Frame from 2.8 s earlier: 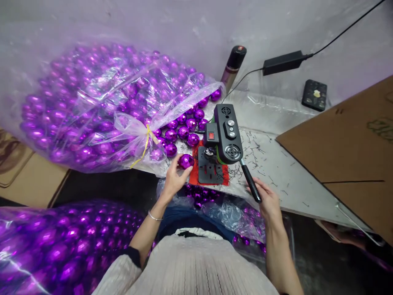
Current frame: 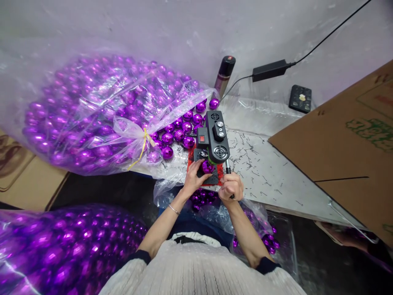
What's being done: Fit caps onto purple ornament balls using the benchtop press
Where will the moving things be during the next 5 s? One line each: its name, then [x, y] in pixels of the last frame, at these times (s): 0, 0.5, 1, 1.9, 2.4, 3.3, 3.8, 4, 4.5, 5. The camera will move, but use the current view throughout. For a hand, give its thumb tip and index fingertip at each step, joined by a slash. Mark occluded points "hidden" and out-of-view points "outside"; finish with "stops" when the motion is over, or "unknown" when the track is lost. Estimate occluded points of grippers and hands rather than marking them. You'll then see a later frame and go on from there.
black press lever handle: [230, 187] [231, 186] [236, 184] [242, 183] [240, 185] [230, 187] [238, 185] stops
purple ornament ball: [208, 166] [207, 165] [205, 196] hidden hidden hidden hidden hidden hidden hidden
purple ornament ball: [189, 143] [189, 143] [189, 143] [197, 164] [206, 167] [207, 167] [206, 176] [209, 191] hidden hidden
purple ornament ball: [167, 152] [167, 152] [167, 152] [167, 152] [167, 152] [167, 152] [167, 152] [167, 152] [172, 152] [199, 165]
left hand: [211, 174]/[205, 160] [211, 173]/[205, 159] [203, 189]/[200, 175] [201, 165]/[195, 159] [210, 172]/[203, 159] [211, 174]/[204, 160] [210, 187]/[203, 170] [199, 186]/[190, 168] [179, 156]/[171, 143] [202, 170]/[197, 158]
right hand: [227, 188]/[220, 188] [228, 186]/[222, 188] [231, 178]/[224, 186] [236, 174]/[227, 184] [233, 176]/[226, 186] [227, 189]/[218, 188] [233, 179]/[225, 186] [231, 180]/[224, 187] stops

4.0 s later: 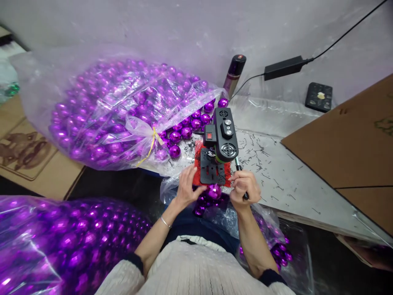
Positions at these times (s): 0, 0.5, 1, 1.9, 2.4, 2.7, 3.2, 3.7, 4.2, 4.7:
black press lever handle: [243, 187] [242, 186] [242, 185] [243, 187] [239, 188] [238, 189] [234, 188] [244, 187] [241, 185] [245, 186]
purple ornament ball: [175, 151] [179, 151] [206, 164] [213, 167] [213, 167] [214, 167] [214, 167] [212, 185] hidden hidden
purple ornament ball: [186, 133] [186, 133] [186, 133] [186, 133] [186, 133] [186, 133] [186, 133] [186, 133] [190, 131] [204, 164]
left hand: [204, 186]/[196, 167] [185, 155]/[178, 142] [208, 170]/[203, 157] [218, 174]/[212, 159] [218, 174]/[212, 160] [218, 174]/[212, 160] [218, 173]/[212, 159] [212, 190]/[203, 165] [195, 133]/[190, 128] [206, 165]/[201, 156]
right hand: [238, 180]/[231, 187] [237, 180]/[230, 187] [236, 180]/[228, 186] [236, 182]/[229, 186] [236, 187]/[227, 188] [235, 188]/[226, 189] [233, 188]/[224, 189] [240, 180]/[230, 187] [237, 181]/[229, 188] [240, 179]/[231, 186]

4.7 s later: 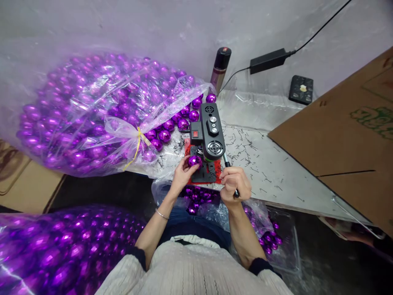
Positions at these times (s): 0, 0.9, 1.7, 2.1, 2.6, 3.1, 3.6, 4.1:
black press lever handle: [233, 184] [229, 186] [225, 186] [232, 186] [230, 185] [234, 183] [232, 184] [228, 186]
purple ornament ball: [195, 162] [204, 165] [205, 165] [203, 185] hidden hidden hidden hidden
purple ornament ball: [164, 136] [164, 136] [164, 136] [164, 136] [163, 135] [192, 159] [204, 164] [204, 164]
left hand: [197, 164]/[191, 155] [208, 172]/[202, 158] [209, 171]/[202, 156] [206, 192]/[195, 168] [173, 134]/[165, 134] [195, 161]/[190, 152] [207, 171]/[201, 157] [209, 172]/[201, 157]
right hand: [228, 177]/[220, 185] [225, 183]/[217, 186] [224, 185]/[216, 187] [228, 178]/[220, 185] [226, 179]/[219, 186] [228, 177]/[221, 185] [226, 178]/[219, 184] [225, 185]/[216, 187]

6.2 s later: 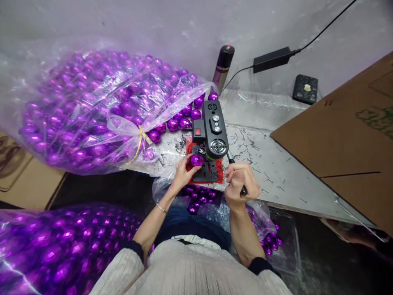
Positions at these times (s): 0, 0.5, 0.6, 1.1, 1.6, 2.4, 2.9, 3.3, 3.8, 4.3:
black press lever handle: [239, 182] [238, 182] [238, 182] [240, 181] [241, 180] [237, 183] [230, 185] [229, 185] [239, 181] [234, 184]
purple ornament ball: [196, 161] [204, 164] [202, 163] [185, 159] [201, 161] [206, 164] [207, 164] [206, 165] [208, 174] hidden
purple ornament ball: [155, 136] [155, 136] [155, 136] [155, 136] [155, 136] [155, 136] [155, 136] [155, 136] [155, 136] [159, 144]
left hand: [200, 166]/[194, 155] [207, 172]/[201, 158] [205, 171]/[198, 158] [183, 160]/[184, 156] [205, 167]/[197, 157] [210, 173]/[204, 158] [210, 173]/[204, 158] [209, 172]/[204, 158] [209, 186]/[203, 169] [166, 146]/[159, 137]
right hand: [233, 171]/[225, 183] [232, 174]/[223, 183] [232, 174]/[223, 184] [234, 171]/[225, 184] [235, 170]/[226, 183] [230, 177]/[223, 185] [227, 185]/[218, 187] [227, 186]/[217, 187] [234, 173]/[225, 185] [229, 176]/[221, 186]

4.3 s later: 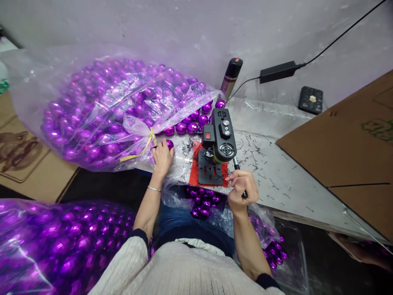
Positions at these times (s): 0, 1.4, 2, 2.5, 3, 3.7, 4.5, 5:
black press lever handle: [242, 185] [247, 183] [246, 177] stops
purple ornament ball: [168, 145] [188, 162] [276, 241] hidden hidden hidden hidden hidden
purple ornament ball: [160, 153] [160, 153] [160, 153] [160, 146] [167, 144] [176, 140] [203, 167] [209, 166]
left hand: [173, 147]/[167, 139] [181, 159]/[194, 160] [212, 193]/[212, 195] [171, 153]/[171, 149] [168, 150]/[164, 143] [183, 146]/[175, 134] [201, 168]/[199, 163] [211, 173]/[205, 161]
right hand: [237, 178]/[229, 187] [235, 176]/[234, 175] [241, 225]/[257, 216] unknown

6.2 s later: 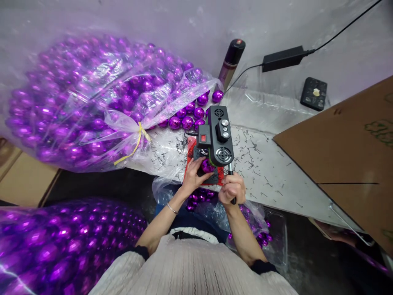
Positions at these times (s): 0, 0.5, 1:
left hand: [211, 173]/[205, 158] [211, 174]/[205, 159] [180, 130]/[170, 124]
right hand: [229, 190]/[220, 190] [234, 184]/[225, 188] [232, 181]/[225, 190]

